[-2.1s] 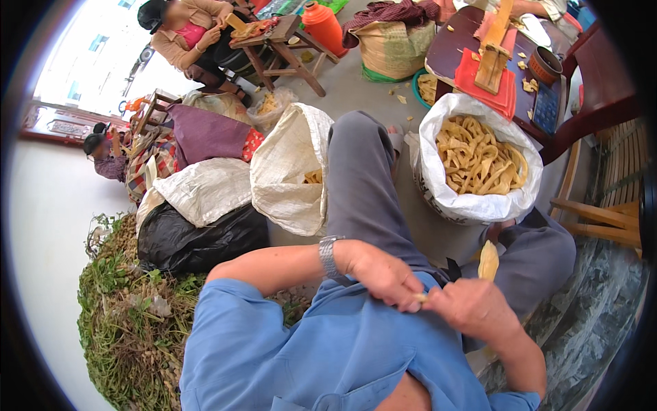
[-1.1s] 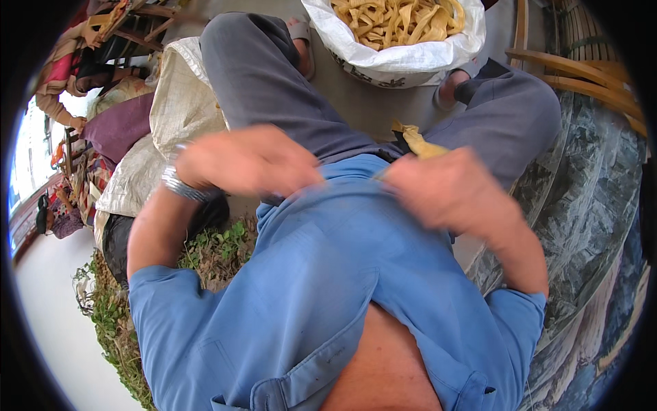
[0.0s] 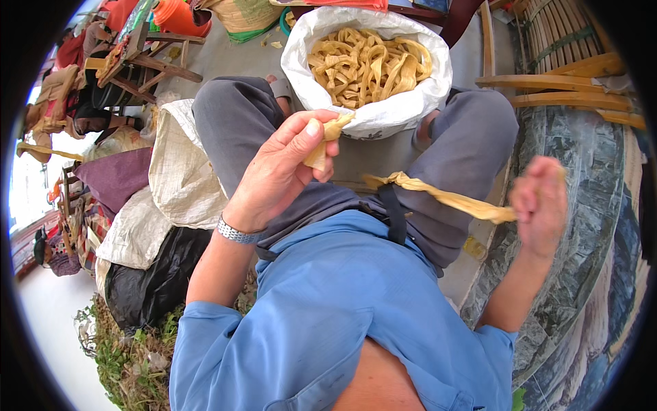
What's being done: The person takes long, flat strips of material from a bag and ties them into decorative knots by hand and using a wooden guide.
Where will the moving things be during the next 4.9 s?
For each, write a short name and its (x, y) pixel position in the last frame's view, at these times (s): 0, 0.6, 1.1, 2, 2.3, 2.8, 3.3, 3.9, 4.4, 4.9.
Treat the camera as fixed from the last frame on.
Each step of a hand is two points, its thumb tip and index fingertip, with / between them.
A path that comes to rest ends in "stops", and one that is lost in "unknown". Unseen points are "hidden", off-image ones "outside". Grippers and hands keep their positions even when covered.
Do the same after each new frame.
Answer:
short knotted yellow strip piece: (327, 134) (350, 142) (366, 168) (362, 216) (363, 229) (367, 214) (358, 215) (357, 196) (357, 211) (355, 183)
long flat yellow strip: (457, 201) (436, 197) stops
left hand: (310, 123)/(338, 119) (344, 152)/(354, 124) (358, 181)/(369, 155) (343, 208)/(365, 198) (348, 239)/(358, 212) (344, 222)/(358, 212) (345, 232)/(353, 218) (349, 223)/(340, 204) (351, 229)/(345, 214) (348, 187)/(361, 168)
right hand: (551, 169)/(529, 170) (500, 171)/(511, 162) (374, 184)/(382, 160) (374, 230)/(373, 208) (373, 238)/(374, 220) (374, 220)/(378, 200) (373, 216)/(376, 204) (366, 211)/(372, 194) (365, 215)/(368, 205) (366, 193)/(369, 180)

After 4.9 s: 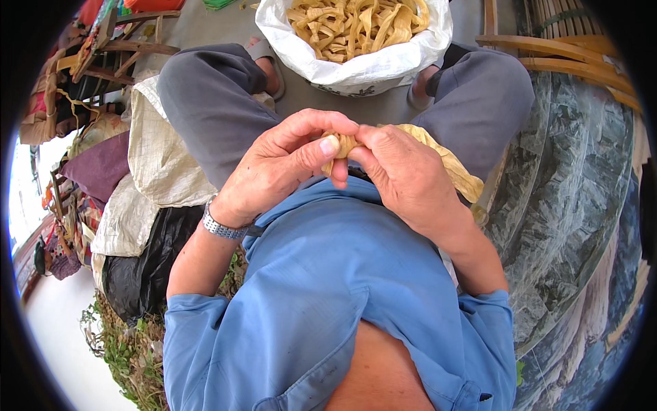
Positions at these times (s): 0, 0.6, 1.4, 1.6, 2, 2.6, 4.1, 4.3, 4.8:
short knotted yellow strip piece: (342, 146) (335, 163) (353, 183) (357, 188) (364, 196) (355, 239) (351, 195) (349, 210) (321, 124)
left hand: (333, 151)/(349, 127) (334, 174)/(342, 150) (332, 242)/(330, 228) (335, 247)/(325, 235) (349, 212)/(354, 190) (345, 266)/(313, 257) (347, 214)/(355, 175) (334, 221)/(335, 205) (329, 134)/(346, 127)
right hand: (356, 157)/(359, 141) (358, 174)/(357, 174) (345, 237)/(366, 235) (347, 244)/(370, 241) (350, 210)/(378, 201) (365, 254)/(390, 242) (362, 200)/(373, 194) (358, 215)/(376, 212) (424, 163)/(424, 146)

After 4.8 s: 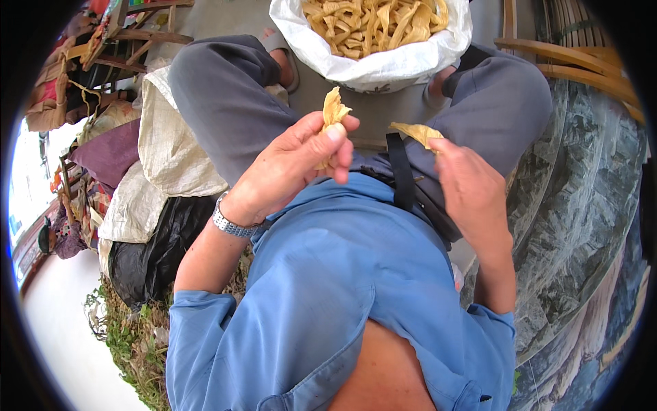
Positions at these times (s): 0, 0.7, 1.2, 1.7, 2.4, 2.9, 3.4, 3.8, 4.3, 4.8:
short knotted yellow strip piece: (332, 123) (346, 77) (375, 102) (361, 128) (372, 115) hidden hidden hidden hidden hidden
long flat yellow strip: (425, 136) (425, 136) (425, 136) (425, 136) (425, 136) (454, 154) (438, 135) (420, 171) (397, 195) (391, 183)
left hand: (340, 134)/(357, 127) (345, 65)/(368, 70) (362, 93)/(393, 100) (357, 104)/(376, 119) (378, 124)/(388, 116) outside (407, 149)/(412, 104) (389, 184)/(379, 181) (354, 187)/(350, 190) (368, 166)/(369, 169)
right hand: (436, 168)/(437, 151) (428, 175)/(444, 140) (371, 138)/(362, 156) (355, 171)/(366, 155) (373, 151)/(369, 183) (444, 178)/(464, 154) (447, 152)/(443, 135) (439, 170)/(432, 143) (392, 213)/(400, 191) (399, 185)/(416, 189)

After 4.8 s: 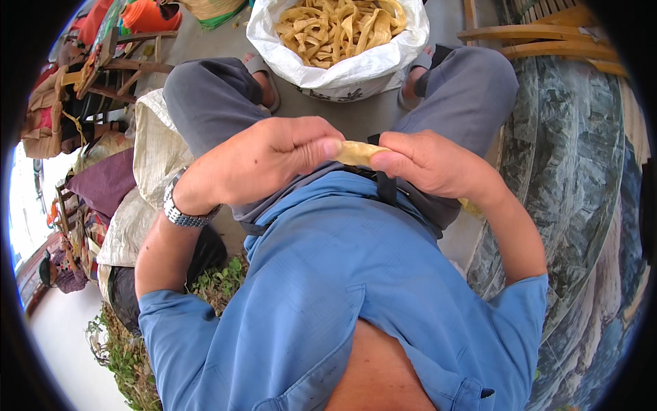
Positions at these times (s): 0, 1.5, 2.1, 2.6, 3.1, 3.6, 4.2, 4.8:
long flat yellow strip: (358, 153) (333, 133) (328, 123) (328, 148) (353, 160) (344, 198) (348, 159) (370, 159)
left hand: (336, 142)/(341, 151) (331, 133)/(342, 127) (323, 144)/(327, 127) (319, 145)/(321, 130) (343, 182)/(349, 169) (298, 177)/(322, 206) (362, 178)/(373, 171) (342, 182)/(327, 191)
right hand: (371, 163)/(391, 170) (344, 148)/(345, 138) (345, 139)/(337, 130) (326, 177)/(339, 140) (362, 170)/(357, 169) (370, 184)/(358, 177) (367, 160)/(361, 154) (392, 169)/(386, 146)

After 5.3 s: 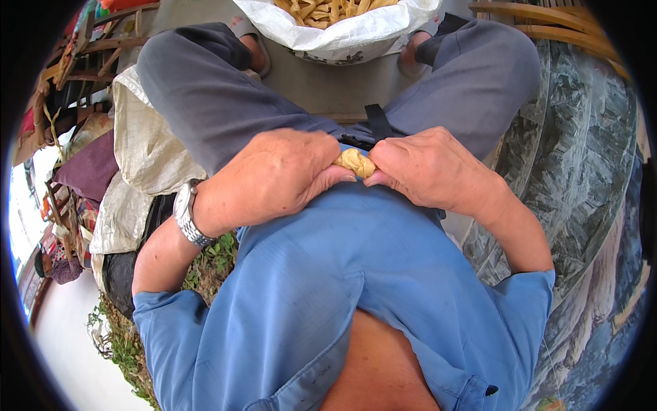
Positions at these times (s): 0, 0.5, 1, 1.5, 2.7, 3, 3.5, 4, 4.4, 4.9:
long flat yellow strip: (358, 163) (350, 211) (343, 164) (344, 174) (372, 61) (317, 156) (322, 119) (346, 67) (338, 71) (325, 89)
left hand: (348, 181)/(325, 169) (317, 226)/(293, 225) (346, 180)/(341, 180) (333, 189)/(330, 169) (340, 124)/(344, 118) (308, 170)/(288, 171) (285, 100)/(275, 131) (276, 74)/(289, 61) (334, 94)/(341, 86) (317, 79)/(337, 86)
right hand: (370, 184)/(399, 171) (370, 220)/(397, 206) (371, 161)/(375, 158) (359, 183)/(383, 178) (315, 140)/(303, 54) (326, 178)/(343, 146) (361, 125)/(377, 152) (416, 73)/(397, 110) (346, 110)/(327, 73) (334, 110)/(335, 75)

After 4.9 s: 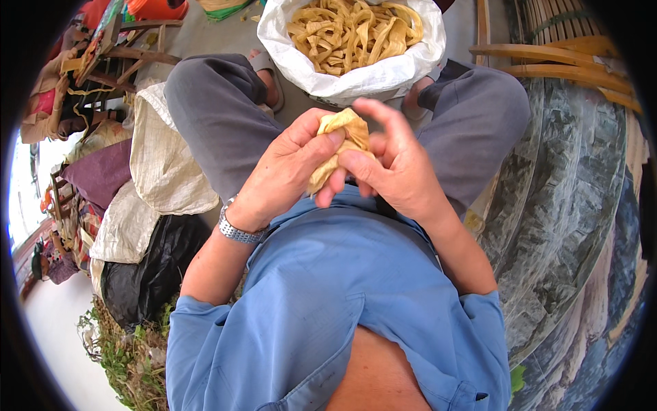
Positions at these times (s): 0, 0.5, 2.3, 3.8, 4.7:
long flat yellow strip: (342, 139) (346, 135) (346, 217) (355, 246) (397, 179)
left hand: (337, 130)/(352, 136) (339, 154)/(340, 130) (325, 236)/(305, 234) (337, 260)/(308, 259) (329, 237)/(321, 228)
right hand: (349, 158)/(350, 125) (355, 146)/(349, 136) (384, 211)/(380, 202) (361, 251)/(385, 240) (353, 225)/(367, 225)

